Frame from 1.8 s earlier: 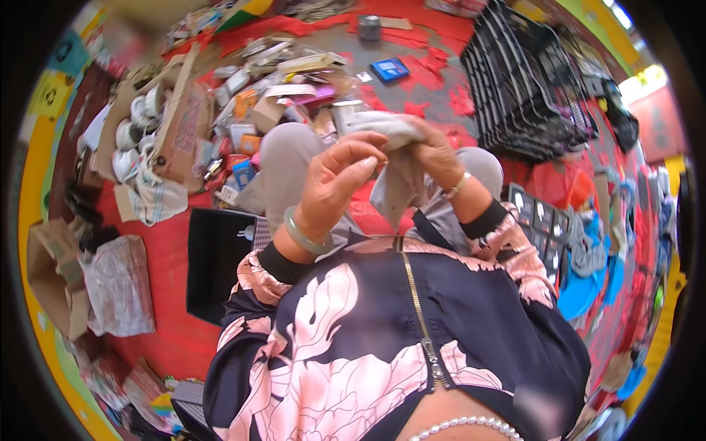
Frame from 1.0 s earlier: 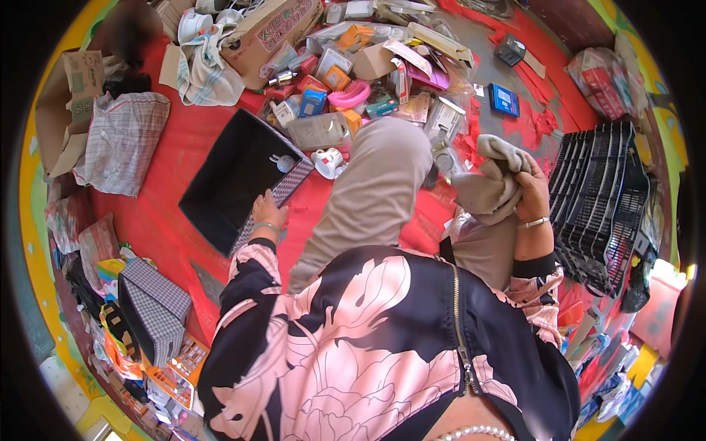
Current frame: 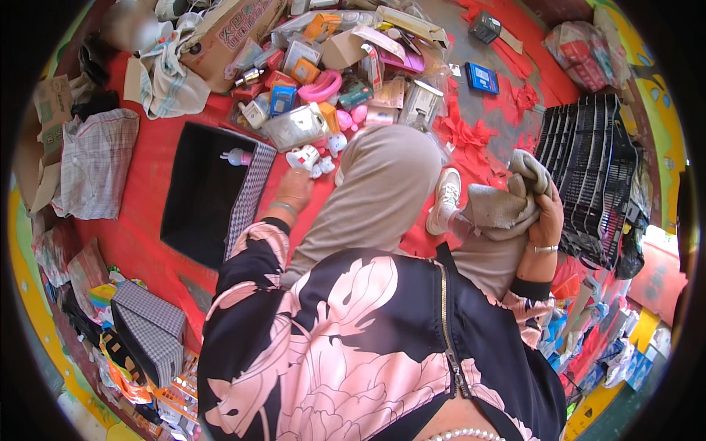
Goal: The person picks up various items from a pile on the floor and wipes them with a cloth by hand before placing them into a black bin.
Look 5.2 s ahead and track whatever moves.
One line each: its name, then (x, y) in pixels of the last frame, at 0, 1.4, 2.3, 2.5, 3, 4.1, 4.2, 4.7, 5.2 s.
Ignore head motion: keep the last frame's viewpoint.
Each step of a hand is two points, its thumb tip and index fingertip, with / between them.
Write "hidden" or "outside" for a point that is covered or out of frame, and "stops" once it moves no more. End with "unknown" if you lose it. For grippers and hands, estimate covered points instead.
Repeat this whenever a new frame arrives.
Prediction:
grey wiping cloth: (510, 198) (442, 61) (513, 118) (504, 104) (514, 111) (488, 65) (476, 74) (503, 164) (501, 154)
white and pink bunny night light: (323, 166) hidden (478, 84) (477, 89) (474, 101) (474, 95) (460, 99) (209, 158) (215, 199)
left hand: (310, 185)/(309, 175) (451, 128)/(461, 86) (473, 103)/(467, 67) (482, 125)/(492, 109) (457, 85)/(481, 93) (462, 88)/(482, 83) (460, 94)/(480, 87) (201, 154)/(210, 155) (247, 147)/(251, 146)
right hand: (536, 196)/(538, 169) (450, 103)/(451, 67) (556, 114)/(545, 101) (512, 111)/(505, 84) (562, 115)/(541, 92) (466, 109)/(472, 89) (452, 112)/(465, 94) (539, 141)/(535, 131) (535, 135)/(527, 125)

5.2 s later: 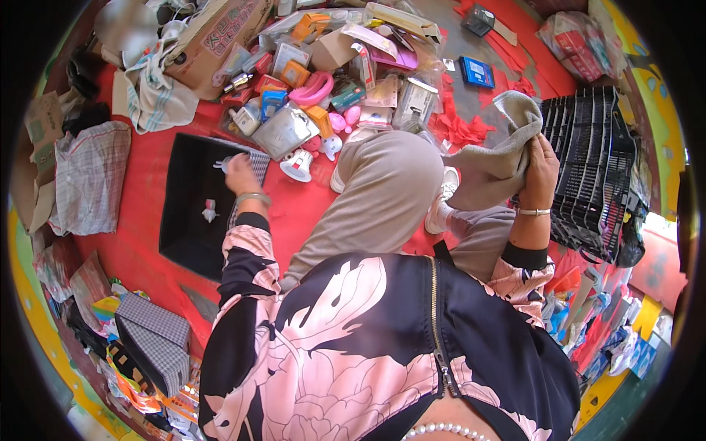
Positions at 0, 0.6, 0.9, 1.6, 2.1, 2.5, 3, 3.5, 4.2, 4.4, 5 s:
grey wiping cloth: (499, 154) (505, 157) (500, 162) (500, 166) (500, 161) (501, 166) (553, 126) (490, 104) (529, 143) (516, 160) (505, 149)
orange packaged item: (319, 120) (309, 118) (303, 117) (306, 86) (395, 97) stops
white rectangular speaker device: hidden hidden hidden hidden hidden (307, 126) (423, 49) (471, 70) (526, 103) (528, 125) (512, 127)
left hand: (239, 155)/(243, 153) (314, 127)/(317, 123) (289, 128)/(289, 113) (286, 100)/(293, 99) (319, 116)/(315, 127) (294, 139)/(298, 134) (376, 59)/(395, 41) (476, 109)/(479, 83) (495, 133)/(524, 116) (494, 170)/(526, 166) (504, 143)/(508, 136)
right hand: (534, 134)/(525, 123) (531, 144)/(523, 133) (529, 145)/(521, 134) (529, 148)/(522, 136) (527, 149)/(519, 139) (535, 148)/(525, 136) (592, 153)/(591, 127) (496, 123)/(502, 90) (574, 143)/(559, 122) (545, 123)/(528, 110) (549, 128)/(523, 121)

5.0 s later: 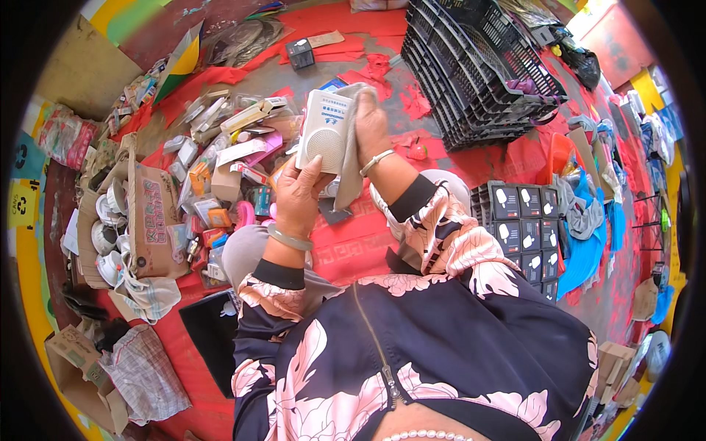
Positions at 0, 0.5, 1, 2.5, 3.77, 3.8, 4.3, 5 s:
grey wiping cloth: (353, 143) (336, 99) (335, 184) (384, 178) (377, 184) (379, 184) (323, 176) (380, 134)
white rectangular speaker device: (327, 131) (325, 159) (310, 129) (239, 349) hidden hidden hidden hidden
clear blister pack with cream adapter: (234, 263) (234, 263) (234, 263) (234, 263) (228, 257) (226, 254) (252, 175) (330, 160)
left hand: (314, 158)/(319, 146) (321, 175)/(324, 166) (306, 157)/(308, 148) (241, 351)/(246, 351) (220, 259)/(221, 257) (216, 258)/(218, 256) (249, 212)/(250, 203) (289, 157)/(309, 146)
right hand: (359, 92)/(346, 108) (324, 100)/(334, 101) (342, 110)/(314, 120) (381, 115)/(368, 125) (377, 125)/(362, 133) (378, 124)/(363, 132) (340, 125)/(312, 137) (376, 112)/(364, 121)

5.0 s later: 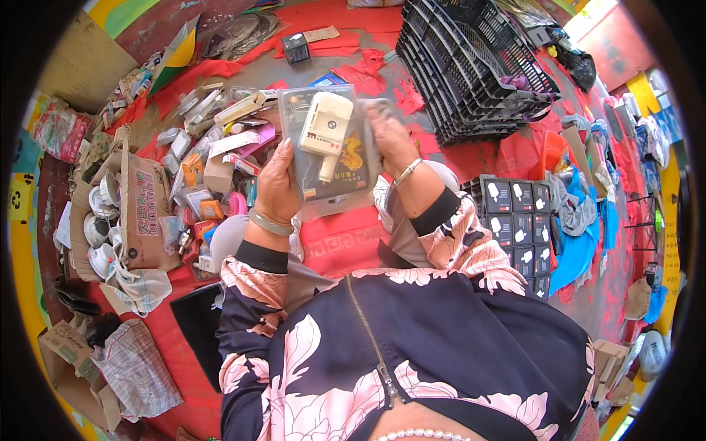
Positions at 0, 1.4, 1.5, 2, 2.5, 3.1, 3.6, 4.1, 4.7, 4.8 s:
grey wiping cloth: (375, 123) (318, 86) (321, 81) (309, 153) (303, 129) (276, 153) (339, 113) (335, 108) (378, 107) (384, 90)
clear blister pack with cream adapter: (325, 146) (327, 151) (319, 148) (271, 147) (266, 140) (258, 130) (280, 129) (300, 127) (272, 157) (275, 158)
left hand: (285, 142)/(305, 133) (293, 150)/(304, 137) (287, 149)/(297, 135) (257, 152)/(265, 140) (299, 145)/(305, 135) (237, 145)/(243, 131) (246, 144)/(254, 129) (300, 139)/(272, 123) (280, 155)/(297, 126) (271, 156)/(299, 126)
right hand: (372, 101)/(360, 110) (345, 103)/(333, 94) (343, 107)/(331, 97) (322, 184)/(314, 181) (298, 130)/(296, 122) (300, 196)/(285, 182) (361, 96)/(340, 100) (333, 122)/(328, 104) (430, 70)/(399, 59) (426, 69)/(400, 59)

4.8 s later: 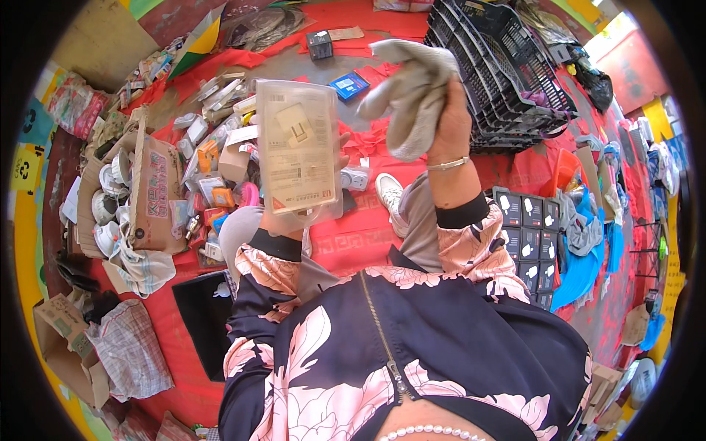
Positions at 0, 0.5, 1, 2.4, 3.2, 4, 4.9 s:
grey wiping cloth: (410, 94) (308, 138) (337, 88) (399, 149) (387, 160) (371, 151) (346, 147)
clear blister pack with cream adapter: (299, 150) (290, 180) (321, 165) (234, 351) (222, 329) stops
white animal-shaped night light: hidden hidden hidden (264, 231) (267, 223) (211, 220) (278, 173)
left hand: (296, 147)/(324, 121) (286, 153)/(298, 136) (318, 155)/(313, 139) (235, 351)/(236, 350) (279, 228)/(258, 227) (211, 231)/(214, 213) (342, 166)/(344, 139)
right hand: (453, 78)/(428, 65) (310, 194)/(295, 170) (341, 122)/(331, 104) (416, 117)/(407, 113) (402, 130)/(391, 126) (388, 120)/(374, 114) (346, 96)/(340, 105)

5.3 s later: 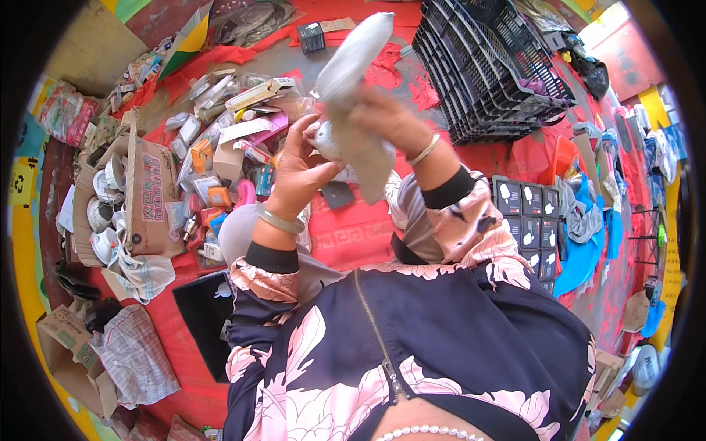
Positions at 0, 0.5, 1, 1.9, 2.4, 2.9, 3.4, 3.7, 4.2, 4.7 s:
grey wiping cloth: (355, 105) (344, 142) (369, 96) (354, 142) (312, 136) (343, 114) (304, 116) (351, 124) (313, 124) (327, 146)
white animal-shaped night light: (324, 139) (321, 142) (313, 127) (304, 128) (310, 130) (316, 131) (298, 131) (288, 132) (311, 144) (306, 141)
left hand: (339, 165)/(322, 117) (337, 161)/(314, 121) (313, 146)/(296, 119) (318, 139)/(300, 114) (345, 165)/(327, 129) (322, 140)/(318, 121) (270, 135)/(295, 120) (256, 130)/(286, 115) (284, 129)/(313, 117) (281, 132)/(308, 120)
right hand: (353, 111)/(338, 99) (342, 95)/(329, 101) (384, 73)/(368, 70) (365, 94)/(354, 98) (325, 127)/(328, 119) (351, 101)/(336, 96) (312, 156)/(296, 139) (408, 74)/(388, 72) (316, 133)/(309, 111) (318, 133)/(310, 117)

